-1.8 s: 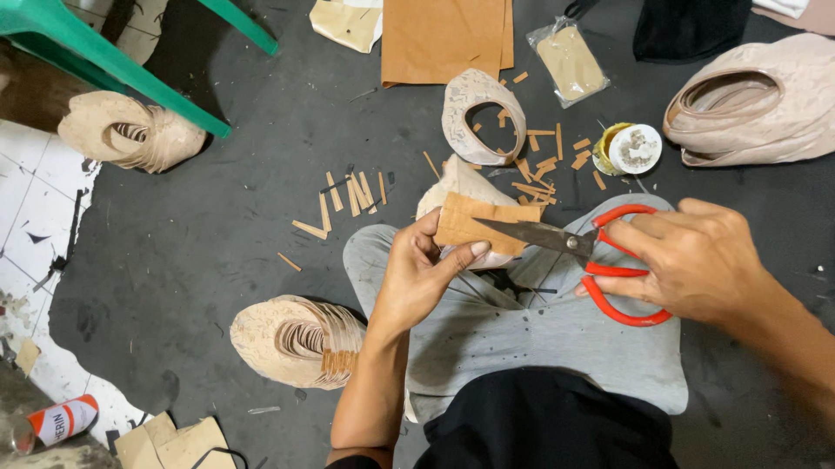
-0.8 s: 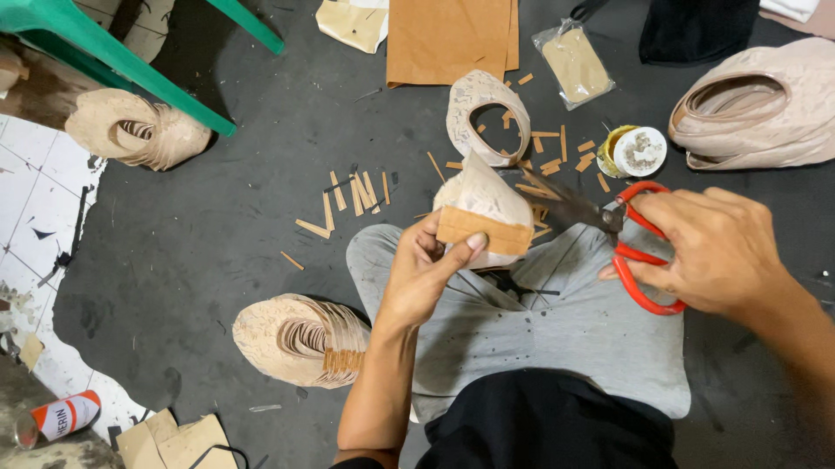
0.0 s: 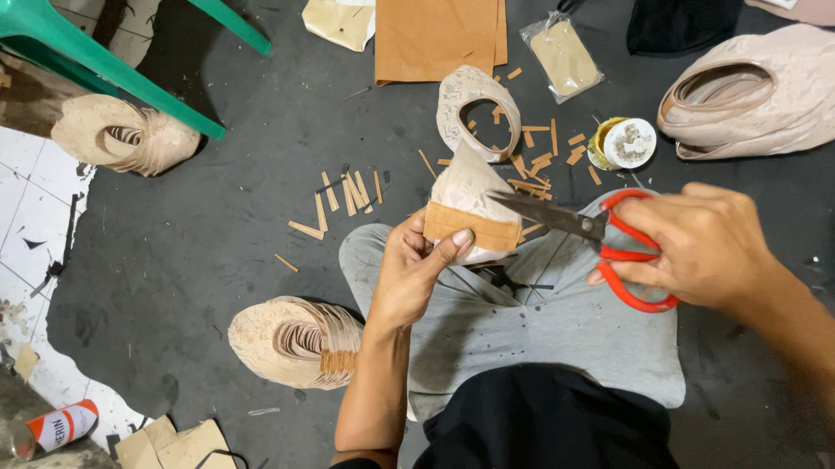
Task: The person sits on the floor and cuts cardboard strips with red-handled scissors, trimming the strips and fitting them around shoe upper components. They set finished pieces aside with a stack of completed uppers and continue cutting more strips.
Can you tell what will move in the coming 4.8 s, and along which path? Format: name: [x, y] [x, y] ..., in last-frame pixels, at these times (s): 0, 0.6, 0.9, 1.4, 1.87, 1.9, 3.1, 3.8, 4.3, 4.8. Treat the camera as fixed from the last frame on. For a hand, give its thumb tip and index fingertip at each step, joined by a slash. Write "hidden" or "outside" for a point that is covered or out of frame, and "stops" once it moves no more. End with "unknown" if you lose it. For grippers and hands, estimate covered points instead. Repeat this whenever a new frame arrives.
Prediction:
red-handled scissors: [592, 228] [568, 235] [596, 229] [582, 241] [582, 235] [580, 235] [610, 179] [607, 220] [593, 220] [593, 227]
beige shoe upper with tan strip: [472, 211] [477, 215] [467, 221] [466, 222] [474, 214] [474, 215] [505, 245] [471, 224] stops
left hand: [464, 236]/[467, 207] [493, 247]/[496, 220] [475, 239]/[468, 211] [475, 235]/[467, 212] [486, 240]/[480, 213] [490, 241]/[485, 216] [502, 235]/[504, 231] [463, 224]/[467, 197] [468, 231]/[476, 213] [467, 231]/[474, 209]
right hand: [602, 281]/[634, 227] [591, 283]/[609, 227] [601, 278]/[634, 211] [593, 289]/[628, 232] [601, 278]/[621, 214] [599, 278]/[619, 215] [592, 222]/[618, 190] [611, 263]/[639, 197] [607, 266]/[624, 190] [610, 271]/[627, 200]

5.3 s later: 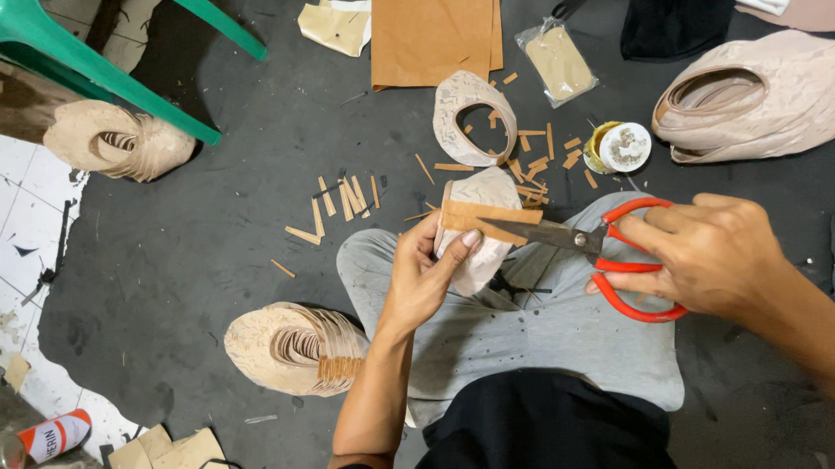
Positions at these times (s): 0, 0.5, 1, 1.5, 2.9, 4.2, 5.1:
red-handled scissors: [587, 241] [577, 241] [578, 241] [589, 224] [581, 250] [631, 195] [618, 221]
beige shoe upper with tan strip: [479, 229] [490, 231] [496, 231] [500, 227] [491, 238] [482, 225] [486, 85]
beige shoe upper with tan strip: [474, 119] [474, 119] [474, 119] [474, 119] [474, 119] [474, 119] [486, 91]
left hand: [474, 236]/[480, 220] [478, 241]/[484, 227] [487, 245]/[492, 229] [487, 242]/[492, 221] [472, 240]/[475, 227] [471, 213]/[474, 206] [513, 149]/[515, 132]
right hand: [609, 291]/[637, 236] [592, 294]/[626, 237] [588, 292]/[620, 230] [605, 267]/[625, 221] [589, 298]/[625, 243] [617, 236]/[627, 220] [598, 231]/[599, 238]

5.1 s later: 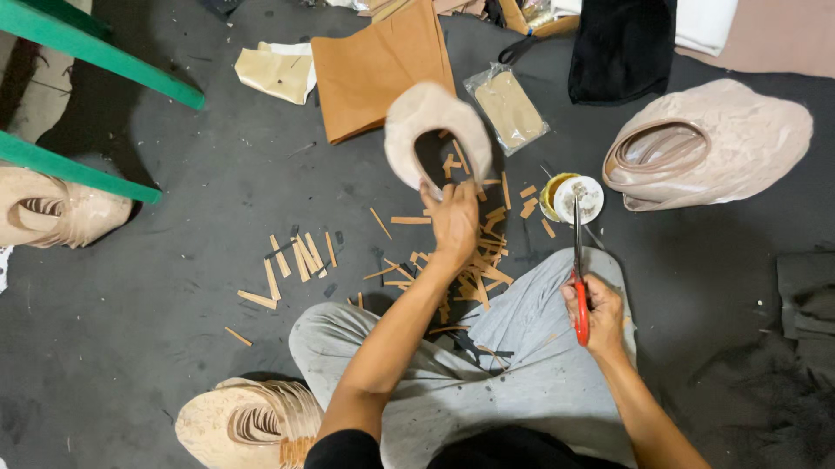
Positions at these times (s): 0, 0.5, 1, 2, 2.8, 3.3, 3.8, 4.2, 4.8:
red-handled scissors: [578, 271] [583, 260] [573, 257] [538, 326] [516, 324] [551, 322] [536, 341] [542, 340] [528, 347]
beige shoe upper with tan strip: [437, 137] [486, 155] stops
beige shoe upper with tan strip: [437, 143] [488, 159] hidden hidden hidden hidden hidden hidden hidden
beige shoe upper with tan strip: hidden hidden [252, 414] [402, 326] [403, 329] [404, 315] [433, 330] [430, 337] [434, 337]
left hand: [471, 196]/[471, 179] [423, 267]/[414, 238] [293, 398]/[290, 395] [382, 345]/[369, 304] [431, 346]/[403, 309] [413, 349]/[399, 305] [440, 371]/[435, 317] [442, 365]/[443, 326] [464, 372]/[466, 350]
right hand: [560, 282]/[561, 288] [565, 273]/[567, 281] [557, 273]/[563, 281] [530, 374]/[554, 317] [511, 367]/[553, 328] [554, 376]/[577, 310] [552, 392]/[567, 322] [563, 383]/[580, 332] [545, 393]/[561, 332]

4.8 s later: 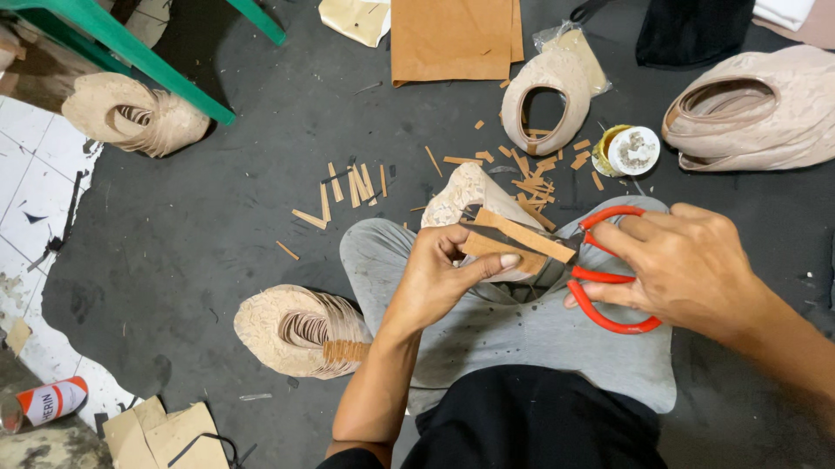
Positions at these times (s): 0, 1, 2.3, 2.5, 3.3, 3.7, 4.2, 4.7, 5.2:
red-handled scissors: [571, 254] [590, 182] [590, 248] [593, 249] [581, 244] [630, 200] [629, 217] [592, 227] [586, 231]
beige shoe upper with tan strip: [485, 228] [520, 281] [484, 237] [484, 234] [508, 234] [505, 199] [509, 211] [510, 236] [508, 246]
left hand: [510, 261]/[513, 245] [539, 284]/[537, 266] [483, 244]/[476, 220] [475, 241]/[474, 221] [495, 243]/[501, 228] [478, 228]/[484, 216] [493, 218]/[495, 194] [500, 221]/[509, 211] [497, 224]/[511, 215]
right hand: [581, 298]/[606, 240] [570, 237]/[584, 212] [597, 309]/[631, 237] [608, 308]/[642, 249] [597, 298]/[629, 243] [622, 245]/[609, 241] [604, 245]/[611, 240] [595, 266]/[636, 213] [589, 272]/[643, 227]

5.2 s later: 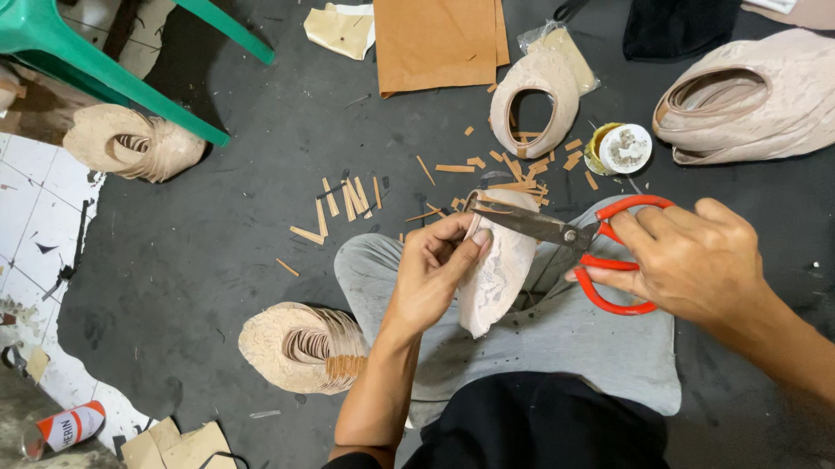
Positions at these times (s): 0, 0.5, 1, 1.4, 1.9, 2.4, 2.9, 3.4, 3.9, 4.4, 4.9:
red-handled scissors: [577, 237] [654, 208] [575, 252] [577, 264] [590, 257] [581, 265] [599, 244] [647, 195] [645, 194] [650, 218] [651, 208]
beige shoe upper with tan strip: [497, 258] [511, 209] [498, 247] [478, 213] [490, 286] [488, 298] [498, 278] [536, 226] [521, 114] [537, 95] [534, 101]
left hand: [485, 236]/[498, 226] [478, 234]/[486, 206] [480, 238]/[487, 225] [472, 239]/[463, 232] [479, 244]/[479, 236] [485, 254]/[484, 246] [483, 250]/[483, 241] [500, 263]/[501, 239] [483, 173]/[486, 162] [539, 147]/[551, 115] [350, 267]/[326, 251]
right hand: [582, 279]/[633, 231] [625, 239]/[618, 223] [571, 293]/[614, 242] [568, 323]/[602, 270] [582, 310]/[627, 250] [584, 313]/[630, 259] [584, 297]/[619, 254] [566, 245]/[573, 231] [601, 210]/[604, 210] [611, 215]/[608, 218] [611, 214]/[611, 216]

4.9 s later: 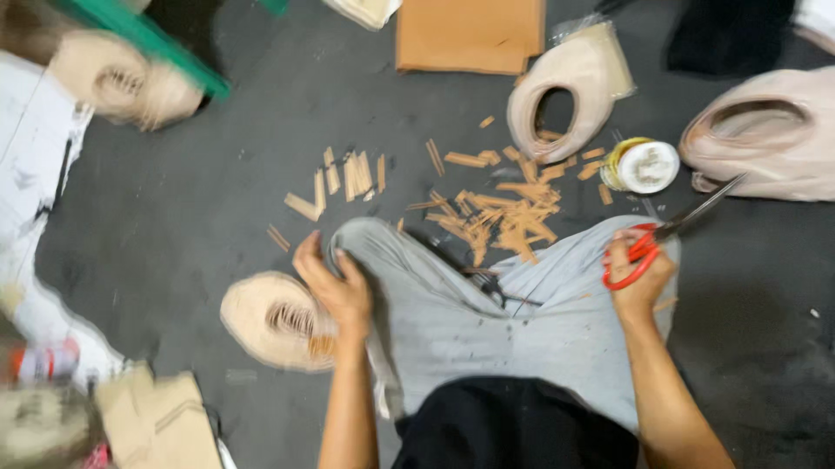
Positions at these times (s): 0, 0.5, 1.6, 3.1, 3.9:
red-handled scissors: [660, 232] [655, 229] [632, 234] [562, 279] [581, 288]
beige shoe upper with tan strip: hidden [285, 314] [213, 342] [449, 259] [453, 251]
left hand: [344, 250]/[321, 230] [319, 290]/[319, 295] [243, 309]/[213, 310] [469, 275]/[464, 244] [457, 277]/[442, 224]
right hand: [618, 232]/[617, 234] [613, 233]/[612, 240] [594, 243]/[600, 244] [546, 317]/[596, 285] [555, 326]/[608, 294]

